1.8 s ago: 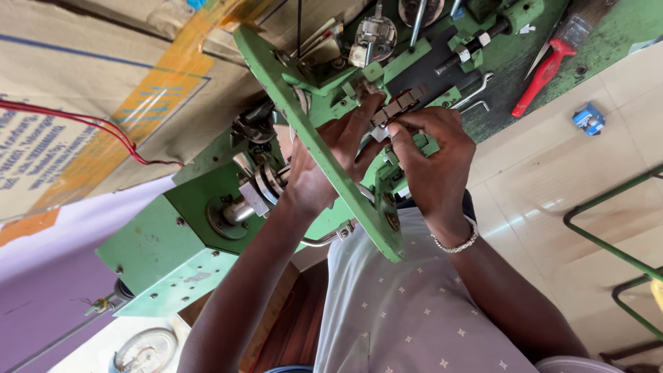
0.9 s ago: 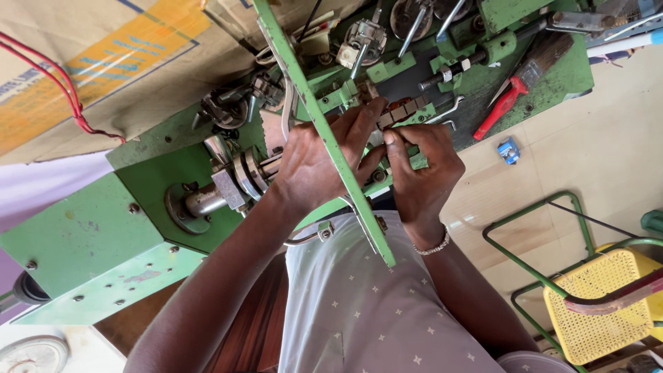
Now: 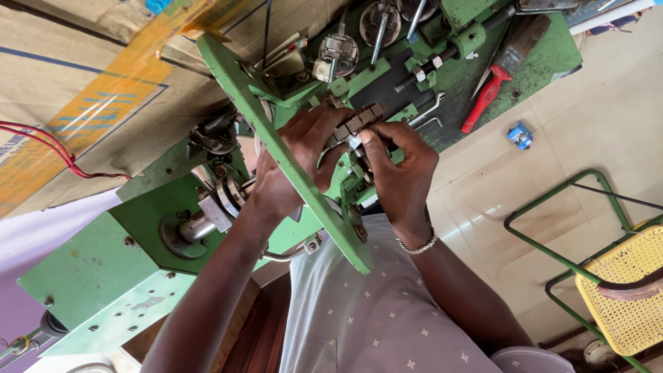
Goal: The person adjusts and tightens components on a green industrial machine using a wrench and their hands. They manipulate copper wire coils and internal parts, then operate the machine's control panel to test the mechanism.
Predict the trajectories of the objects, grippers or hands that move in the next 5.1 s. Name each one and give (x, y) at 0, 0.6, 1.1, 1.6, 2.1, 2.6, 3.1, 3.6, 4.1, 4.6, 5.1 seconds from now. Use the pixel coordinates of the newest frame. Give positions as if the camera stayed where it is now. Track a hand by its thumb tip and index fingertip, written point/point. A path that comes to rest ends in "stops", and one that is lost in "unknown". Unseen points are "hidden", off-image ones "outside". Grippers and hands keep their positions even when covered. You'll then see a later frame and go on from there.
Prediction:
left hand: (343, 150)/(346, 109) (349, 150)/(342, 111) (352, 151)/(340, 114) (343, 149)/(342, 111) (344, 145)/(342, 114) (339, 148)/(338, 119) (336, 147)/(334, 120) (340, 143)/(334, 120) (349, 146)/(343, 118) (344, 143)/(339, 116) (342, 142)/(334, 124)
right hand: (363, 133)/(367, 131) (360, 136)/(362, 131) (360, 138)/(364, 136) (361, 139)/(364, 136) (359, 142)/(364, 137) (352, 147)/(353, 141) (354, 149)/(355, 142) (355, 144)/(358, 137) (362, 138)/(364, 136) (359, 139)/(366, 135) (353, 144)/(359, 139)

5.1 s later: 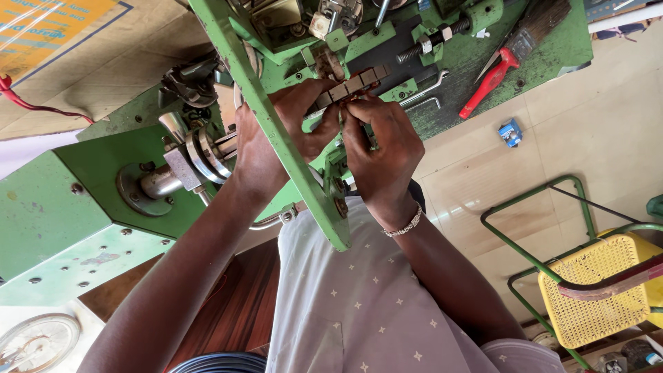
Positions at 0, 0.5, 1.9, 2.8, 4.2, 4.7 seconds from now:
round slotted stator with copper coils: (350, 87) (354, 85) (352, 83) (358, 75) (353, 80) (355, 75)
left hand: (334, 108)/(327, 86) (332, 119)/(329, 83) (336, 113)/(323, 75) (338, 105)/(328, 78) (337, 112)/(334, 60) (338, 105)/(333, 56)
right hand: (347, 111)/(355, 105) (343, 108)/(349, 106) (346, 102)/(353, 106) (352, 105)/(350, 106) (343, 104)/(351, 102) (342, 101)/(342, 92)

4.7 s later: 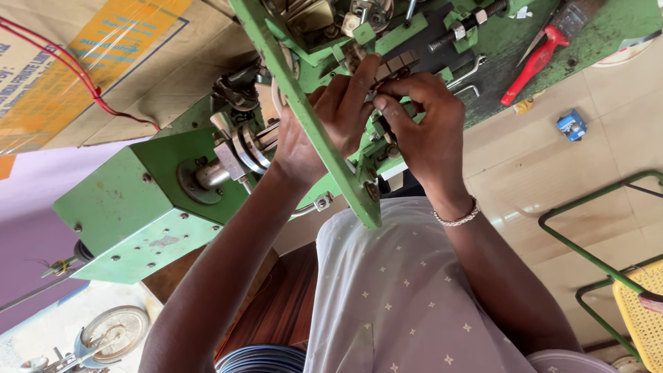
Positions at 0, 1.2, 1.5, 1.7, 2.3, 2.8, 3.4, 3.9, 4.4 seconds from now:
round slotted stator with copper coils: (390, 69) (399, 80) (408, 79) (408, 83) (404, 76) (391, 76) (392, 44) (407, 52) (421, 48)
small white insulation paper piece: hidden (381, 101) (382, 101) (382, 101) (384, 101) (514, 143) (550, 30) hidden hidden
left hand: (373, 99)/(368, 52) (375, 110)/(368, 68) (377, 117)/(369, 69) (385, 122)/(382, 67) (379, 115)/(381, 66) (377, 108)/(372, 68) (385, 90)/(378, 54) (392, 89)/(389, 51) (385, 100)/(399, 53)
right hand: (377, 95)/(377, 87) (384, 113)/(390, 102) (388, 104)/(400, 103) (398, 109)/(409, 116) (398, 104)/(404, 98) (523, 144)/(526, 146) (552, 26)/(567, 7) (438, 88)/(439, 58) (464, 62)/(446, 47)

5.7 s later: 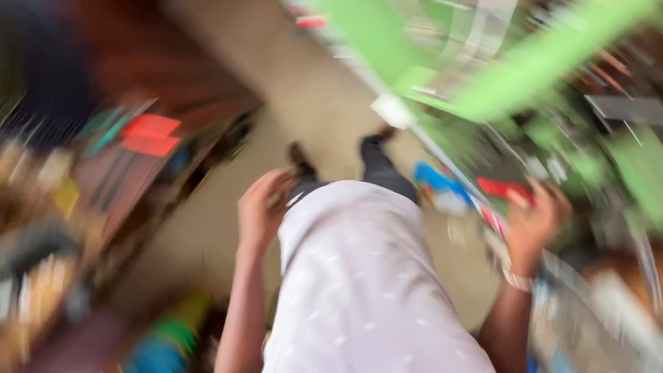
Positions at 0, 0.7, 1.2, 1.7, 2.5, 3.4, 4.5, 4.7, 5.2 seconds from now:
round slotted stator with copper coils: hidden (283, 0) (283, 0) outside outside outside outside outside outside
metal scissors: (393, 94) (393, 94) (410, 98) (463, 111) outside outside outside (398, 85) (390, 81)
left hand: (288, 184)/(293, 168) (402, 141)/(406, 129) (327, 79)/(319, 63) (322, 15)/outside (314, 17)/(309, 3) (320, 15)/(317, 37) (304, 19)/outside (316, 20)/outside (301, 13)/outside
right hand: (511, 192)/(525, 184) (443, 121)/(440, 109) (432, 94)/(423, 83) (491, 70)/(463, 77) outside outside outside (409, 85)/(401, 63) outside

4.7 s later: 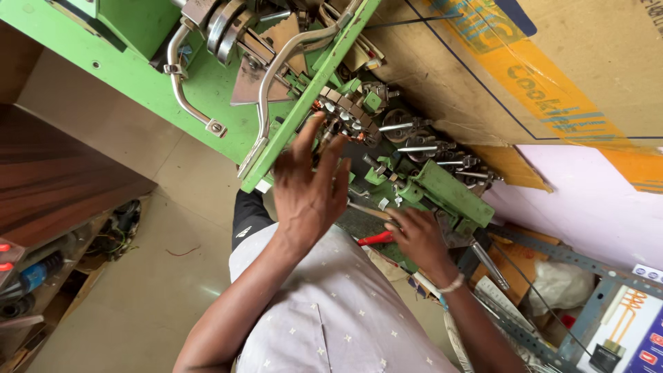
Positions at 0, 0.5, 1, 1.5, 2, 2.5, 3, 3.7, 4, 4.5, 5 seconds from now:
round slotted stator with copper coils: (346, 114) (349, 118) (345, 116) (342, 121) (357, 121) (361, 126) (354, 124) (351, 125) (353, 129) (339, 129) (346, 128)
left hand: (342, 159)/(340, 135) (333, 149)/(324, 111) (327, 145)/(326, 115) (329, 146)/(323, 117) (344, 154)/(330, 116) (347, 161)/(345, 122) (346, 159)/(341, 115) (342, 152)/(326, 106) (359, 149)/(323, 111) (355, 142)/(317, 104) (334, 174)/(306, 149)
right hand: (387, 222)/(389, 203) (381, 122)/(369, 120) (372, 131)/(369, 127) (367, 135)/(363, 128) (457, 111)/(460, 112) (403, 233)/(403, 225) (377, 117)/(372, 109) (396, 168)/(395, 166) (418, 127)/(408, 128) (421, 103)/(424, 110) (402, 206)/(404, 205)

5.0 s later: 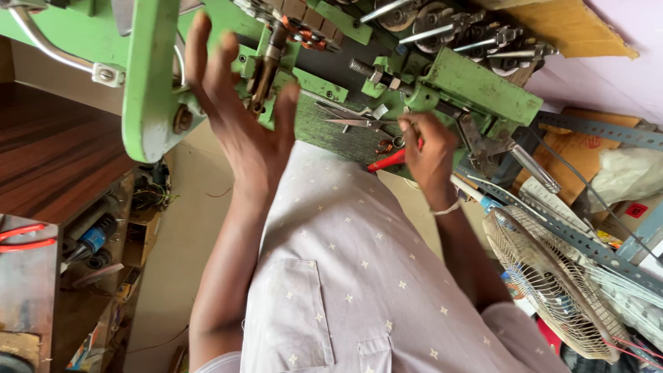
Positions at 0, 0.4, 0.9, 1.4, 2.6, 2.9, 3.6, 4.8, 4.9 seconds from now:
round slotted stator with copper coils: (300, 21) (300, 21) (300, 21) outside (292, 0) outside outside outside outside
small white folded paper piece: (380, 111) (391, 121) outside outside hidden hidden hidden hidden hidden
left hand: (288, 83)/(226, 50) (326, 170)/(309, 157) (63, 106)/(95, 100) (232, 5)/outside (268, 20)/outside (273, 23)/outside (290, 26)/outside (289, 28)/outside (289, 24)/outside
right hand: (399, 113)/(402, 111) (398, 120)/(404, 114) outside outside outside outside outside outside outside

